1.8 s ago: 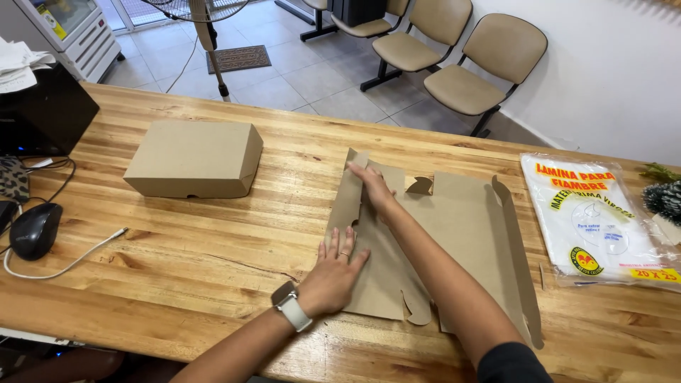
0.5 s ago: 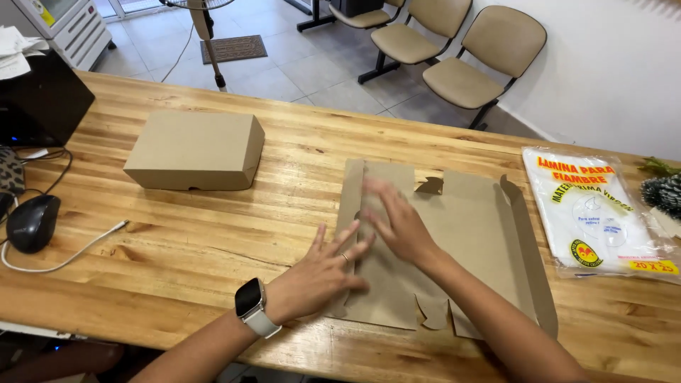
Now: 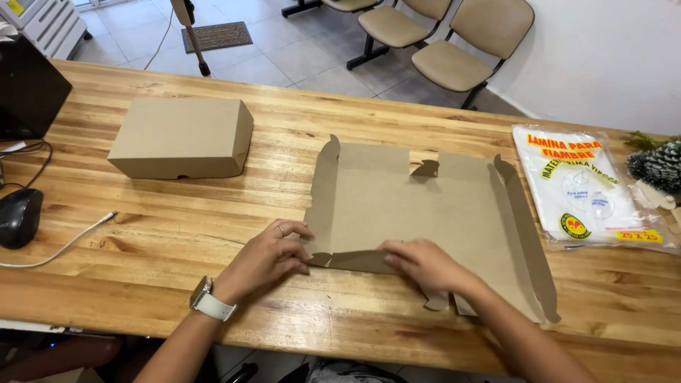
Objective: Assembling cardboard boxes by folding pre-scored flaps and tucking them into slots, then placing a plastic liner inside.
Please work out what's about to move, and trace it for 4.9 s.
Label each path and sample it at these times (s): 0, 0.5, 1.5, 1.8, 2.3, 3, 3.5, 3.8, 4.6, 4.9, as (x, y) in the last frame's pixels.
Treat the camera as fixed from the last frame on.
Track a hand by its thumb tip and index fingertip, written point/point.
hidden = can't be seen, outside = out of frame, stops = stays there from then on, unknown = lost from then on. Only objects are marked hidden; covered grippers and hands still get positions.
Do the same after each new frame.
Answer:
brown cardboard box: (426, 221) (423, 225) (427, 228) (429, 225) (431, 230) (434, 227) (399, 231) (401, 224) (396, 216) (391, 218)
left hand: (307, 272)/(302, 266) (333, 256)/(332, 255) (332, 163)/(323, 145) (332, 148)/(333, 145) (320, 154)/(321, 147) (346, 162)/(356, 167) (331, 128)/(342, 107) (454, 344)/(460, 288) (463, 271)/(450, 279) (463, 269)/(452, 276)
right hand: (386, 261)/(376, 256) (376, 266)/(360, 261) (389, 188)/(382, 181) (368, 157)/(364, 136) (376, 169)/(377, 167) (371, 169)/(369, 167) (398, 166)/(389, 143) (502, 241)/(459, 233) (507, 301)/(508, 296) (503, 275)/(508, 277)

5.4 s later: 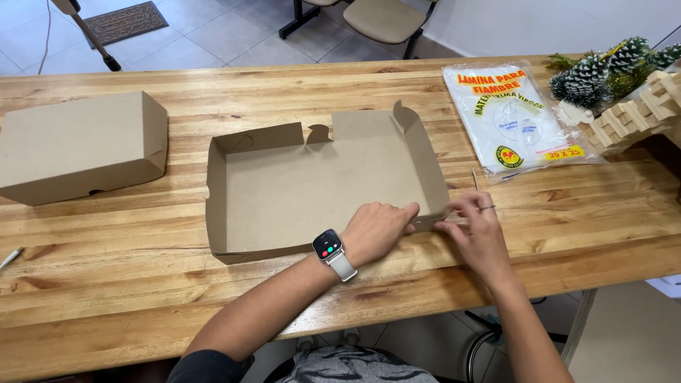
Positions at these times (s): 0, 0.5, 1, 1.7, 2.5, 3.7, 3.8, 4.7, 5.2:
brown cardboard box: (328, 183) (324, 189) (328, 192) (333, 193) (331, 195) (321, 183) (320, 186) (364, 159) (363, 180)
left hand: (409, 229)/(408, 218) (417, 236)/(426, 218) (367, 131)/(368, 99) (373, 130)/(384, 121) (363, 122)/(381, 99) (305, 241)/(303, 225) (300, 237)/(300, 219) (313, 248)/(335, 218) (334, 228)/(299, 185)
right hand: (435, 225)/(446, 207) (433, 226)/(445, 200) (412, 133)/(427, 114) (426, 124)/(421, 119) (434, 114)/(433, 111) (402, 240)/(403, 228) (397, 245)/(398, 235) (370, 226)/(370, 213) (420, 224)/(418, 200)

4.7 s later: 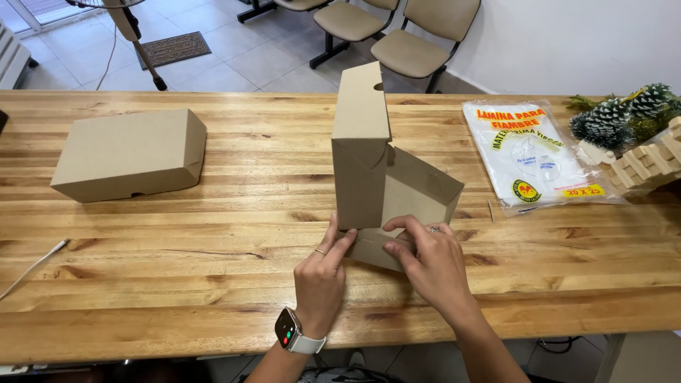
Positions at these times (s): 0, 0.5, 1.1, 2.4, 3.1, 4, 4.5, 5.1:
brown cardboard box: (383, 181) (381, 199) (394, 190) (381, 183) (376, 176) (384, 155) (366, 154) (351, 165)
left hand: (329, 261)/(353, 233) (351, 242)/(322, 199) (324, 265)/(354, 239) (380, 245)/(411, 220) (383, 244)/(422, 227) (388, 239)/(378, 202) (372, 242)/(369, 208) (376, 247)/(385, 245)
right hand: (386, 243)/(387, 231) (434, 245)/(433, 222) (462, 244)/(439, 235) (421, 218)/(427, 220) (424, 200)/(430, 200) (401, 216)/(415, 223) (399, 213)/(401, 225) (419, 202)/(409, 189)

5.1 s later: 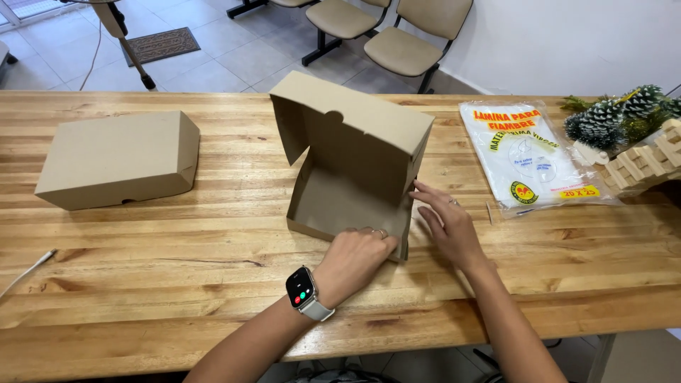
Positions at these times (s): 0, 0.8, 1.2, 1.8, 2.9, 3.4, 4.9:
translucent plastic liner sheet: hidden hidden hidden hidden (549, 197) (409, 233) (350, 190)
left hand: (377, 253)/(386, 251) (394, 248)/(392, 244) (487, 243)/(480, 231) (527, 156)/(538, 144) (488, 163)/(503, 155) (361, 239)/(343, 169) (375, 224)/(363, 194)
right hand: (420, 208)/(410, 195) (427, 221)/(421, 208) (496, 227)/(490, 218) (543, 177)/(553, 165) (564, 192)/(569, 165) (409, 208)/(416, 195) (387, 222)/(362, 192)

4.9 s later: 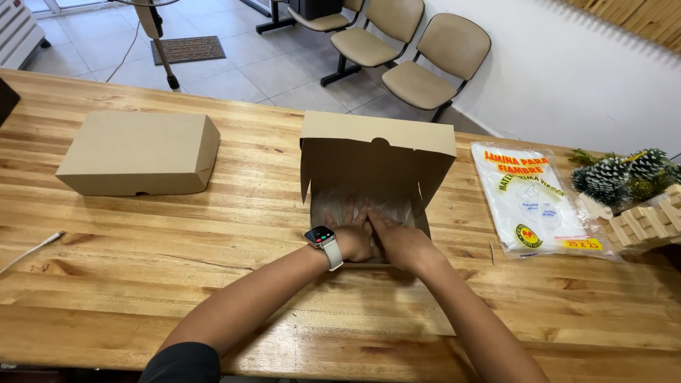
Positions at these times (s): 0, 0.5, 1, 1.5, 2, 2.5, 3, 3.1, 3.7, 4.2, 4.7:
brown cardboard box: (372, 183) (380, 187) (383, 190) (374, 196) (377, 226) (370, 232) (371, 235) (372, 231) (376, 231) (292, 216) (92, 104)
translucent plastic liner sheet: (362, 213) (369, 229) (370, 236) (370, 236) hidden hidden hidden hidden hidden hidden hidden
left hand: (381, 249)/(371, 218) (337, 232)/(346, 210) (360, 190)/(370, 182) (303, 165)/(351, 127) (312, 237)/(337, 245) (316, 276)/(332, 267) (369, 199)/(364, 176) (368, 190)/(364, 189) (363, 245)/(337, 193) (257, 264)/(219, 225) (31, 143)/outside
right hand: (393, 248)/(372, 216) (400, 242)/(381, 208) (457, 178)/(459, 159) (466, 177)/(462, 150) (444, 258)/(445, 249) (436, 273)/(422, 260) (392, 200)/(396, 183) (388, 193)/(387, 187) (421, 238)/(448, 208) (335, 281)/(360, 228) (142, 176)/(187, 117)

